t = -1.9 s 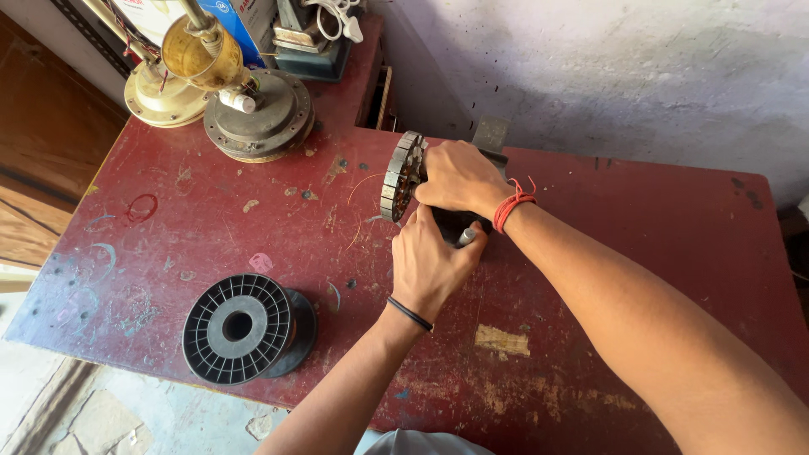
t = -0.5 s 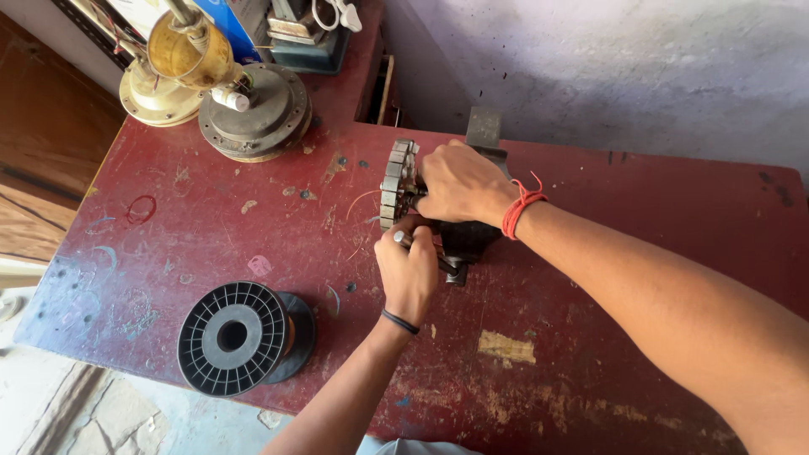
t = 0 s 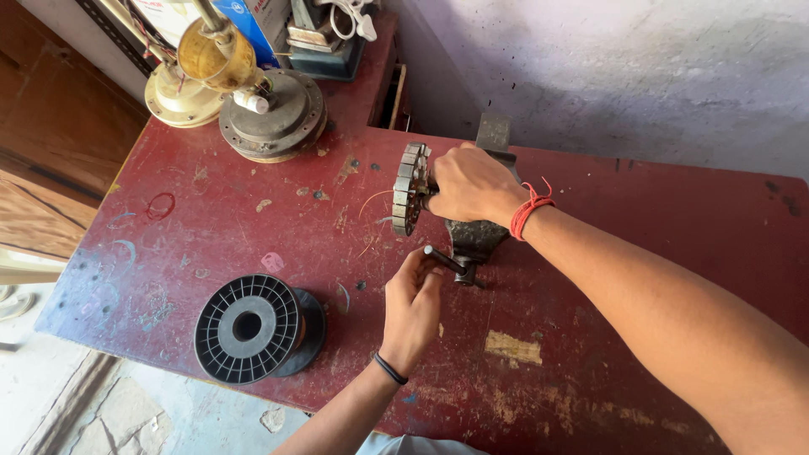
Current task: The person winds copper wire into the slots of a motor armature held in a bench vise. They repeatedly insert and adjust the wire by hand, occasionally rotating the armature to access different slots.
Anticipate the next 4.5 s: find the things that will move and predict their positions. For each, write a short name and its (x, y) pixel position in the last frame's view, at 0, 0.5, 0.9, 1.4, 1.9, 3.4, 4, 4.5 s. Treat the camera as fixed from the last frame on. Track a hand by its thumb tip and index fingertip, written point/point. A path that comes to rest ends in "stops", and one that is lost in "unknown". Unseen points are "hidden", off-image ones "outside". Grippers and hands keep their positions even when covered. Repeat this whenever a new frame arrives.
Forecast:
round slotted motor armature: (411, 190) (412, 191) (410, 193) (408, 190) (401, 191) (387, 196) (408, 244) (432, 268)
gray metal bench vise: (480, 209) (479, 209) (479, 209) (479, 209) (479, 209) (466, 192) (464, 199) (465, 206)
left hand: (438, 270)/(438, 253) (469, 342)/(522, 292) (446, 287)/(420, 321) (388, 142)/(373, 110) (378, 153)/(418, 175) (388, 150)/(398, 185) (386, 229)/(426, 209) (419, 287)/(421, 236)
right hand: (450, 200)/(468, 203) (446, 198)/(466, 197) (447, 197)/(462, 195) (439, 197)/(451, 195) (441, 199)/(459, 194) (392, 254)/(408, 248) (463, 274)/(472, 279) (491, 269)/(498, 274)

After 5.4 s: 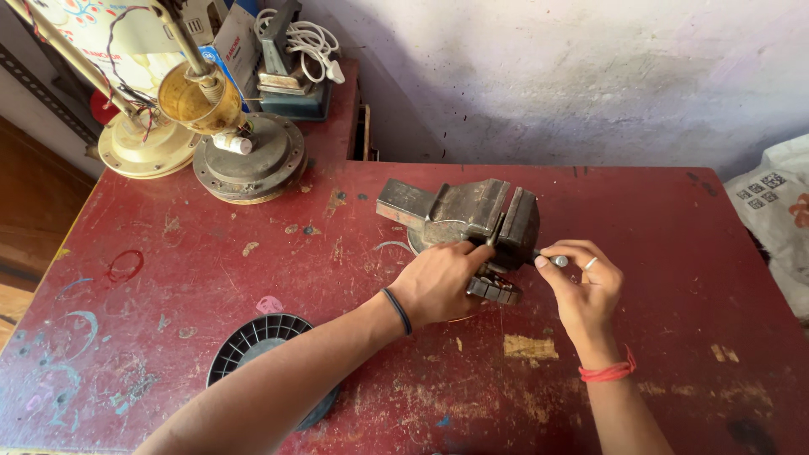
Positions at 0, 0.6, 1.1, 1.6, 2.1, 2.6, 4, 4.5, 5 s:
round slotted motor armature: (484, 287) (482, 285) (466, 308) (451, 316) (447, 311) (449, 307) stops
left hand: (459, 294)/(484, 253) (473, 297)/(477, 271) (458, 319)/(453, 306) (447, 327)/(444, 309) (451, 316)/(441, 298) (456, 313)/(450, 290) (455, 256)/(463, 195) (451, 245)/(453, 189) (488, 238)/(476, 158)
right hand: (542, 260)/(544, 254) (541, 277)/(537, 265) (531, 287)/(531, 276) (524, 301)/(525, 294) (502, 345)/(514, 318) (510, 349)/(534, 253) (557, 206)/(548, 210) (523, 170)/(518, 173) (552, 123)/(533, 144)

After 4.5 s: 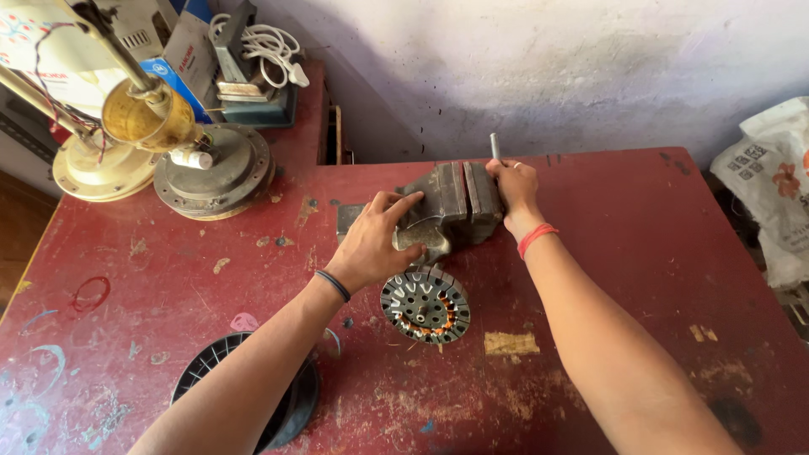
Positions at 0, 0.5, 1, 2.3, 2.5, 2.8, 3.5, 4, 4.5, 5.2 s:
round slotted motor armature: (426, 306) (426, 306) (426, 306) (426, 306) (426, 306) (426, 306) (426, 306) (412, 303) (453, 300) (458, 269)
left hand: (421, 250)/(418, 192) (458, 240)/(440, 158) (458, 244)/(439, 159) (429, 242)/(435, 168) (434, 240)/(435, 165) (431, 246)/(441, 171) (430, 244)/(437, 171) (401, 294)/(408, 263) (438, 299)/(444, 276) (439, 279)/(444, 246)
right hand: (492, 166)/(488, 168) (515, 116)/(499, 139) (494, 298)/(484, 284) (520, 139)/(509, 150) (533, 156)/(516, 161) (524, 234)/(519, 258) (467, 304)/(467, 283) (430, 312)/(434, 296) (477, 318)/(478, 305) (485, 287)/(486, 268)

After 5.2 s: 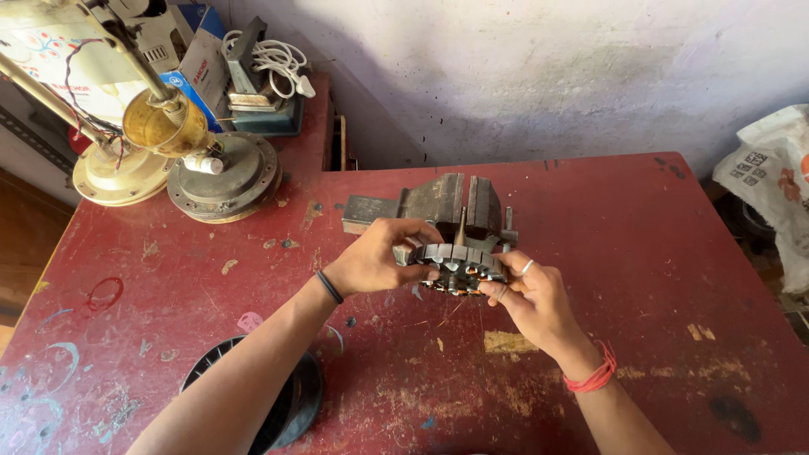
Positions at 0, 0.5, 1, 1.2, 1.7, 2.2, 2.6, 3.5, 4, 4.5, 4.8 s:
round slotted motor armature: (458, 268) (458, 258) (457, 258) (456, 259) (458, 258) (463, 252) (461, 251) (461, 253) (454, 254) stops
left hand: (439, 276)/(444, 244) (447, 268)/(443, 247) (447, 267)/(440, 250) (448, 269)/(442, 252) (450, 268)/(446, 249) (451, 263)/(446, 248) (451, 261)/(447, 245) (450, 261)/(446, 243) (443, 260)/(439, 243) stops
right hand: (484, 285)/(485, 266) (488, 271)/(486, 248) (498, 301)/(514, 283) (490, 301)/(510, 278) (501, 299)/(505, 284) (516, 203)/(525, 183) (516, 193)/(500, 216) (501, 188)/(499, 183) (504, 205)/(501, 205) (509, 227)/(499, 230) (503, 283)/(511, 268)

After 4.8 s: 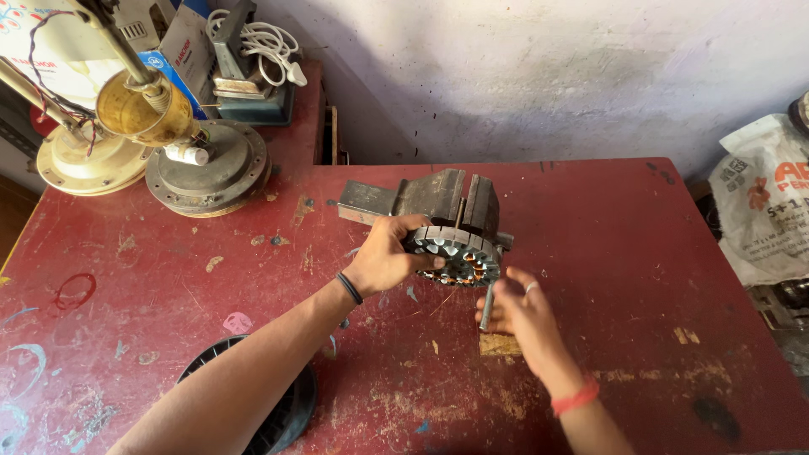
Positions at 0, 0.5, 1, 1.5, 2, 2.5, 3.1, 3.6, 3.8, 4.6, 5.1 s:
right hand: (499, 286)/(506, 271) (497, 304)/(497, 283) (512, 259)/(523, 224) (517, 242)/(511, 221) (509, 185)/(522, 176) (504, 206)/(511, 184) (522, 268)/(533, 231) (494, 323)/(492, 307) (491, 317)/(492, 307) (527, 215)/(524, 194) (539, 214)/(501, 209)

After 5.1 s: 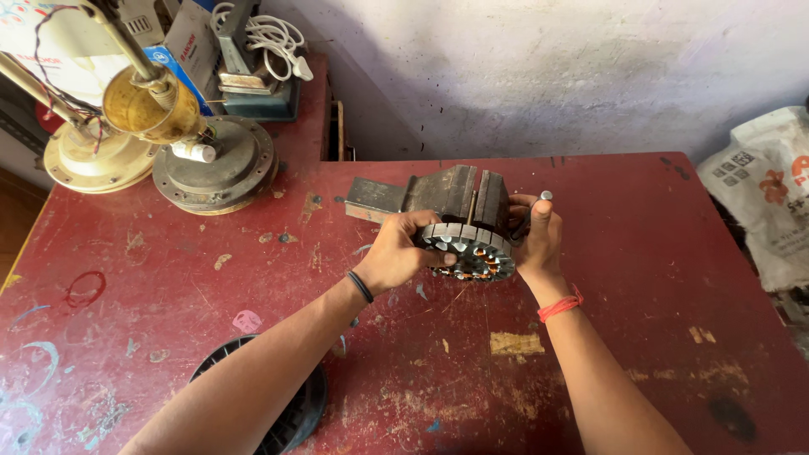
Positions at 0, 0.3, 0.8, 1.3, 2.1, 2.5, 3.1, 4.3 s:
round slotted motor armature: (466, 252) (466, 254) (468, 256) (471, 260) (471, 260) (471, 260) (476, 258) (480, 262)
left hand: (453, 261)/(444, 248) (454, 262)/(443, 249) (446, 256)/(453, 234) (429, 186)/(424, 167) (462, 181)/(435, 192) (463, 245)/(451, 200) (471, 274)/(449, 258) (485, 275)/(472, 252)
right hand: (547, 209)/(507, 204) (550, 209)/(503, 202) (552, 210)/(498, 198) (548, 208)/(496, 202) (551, 200)/(493, 204) (560, 202)/(498, 202) (548, 205)/(491, 204) (545, 203)/(487, 205)

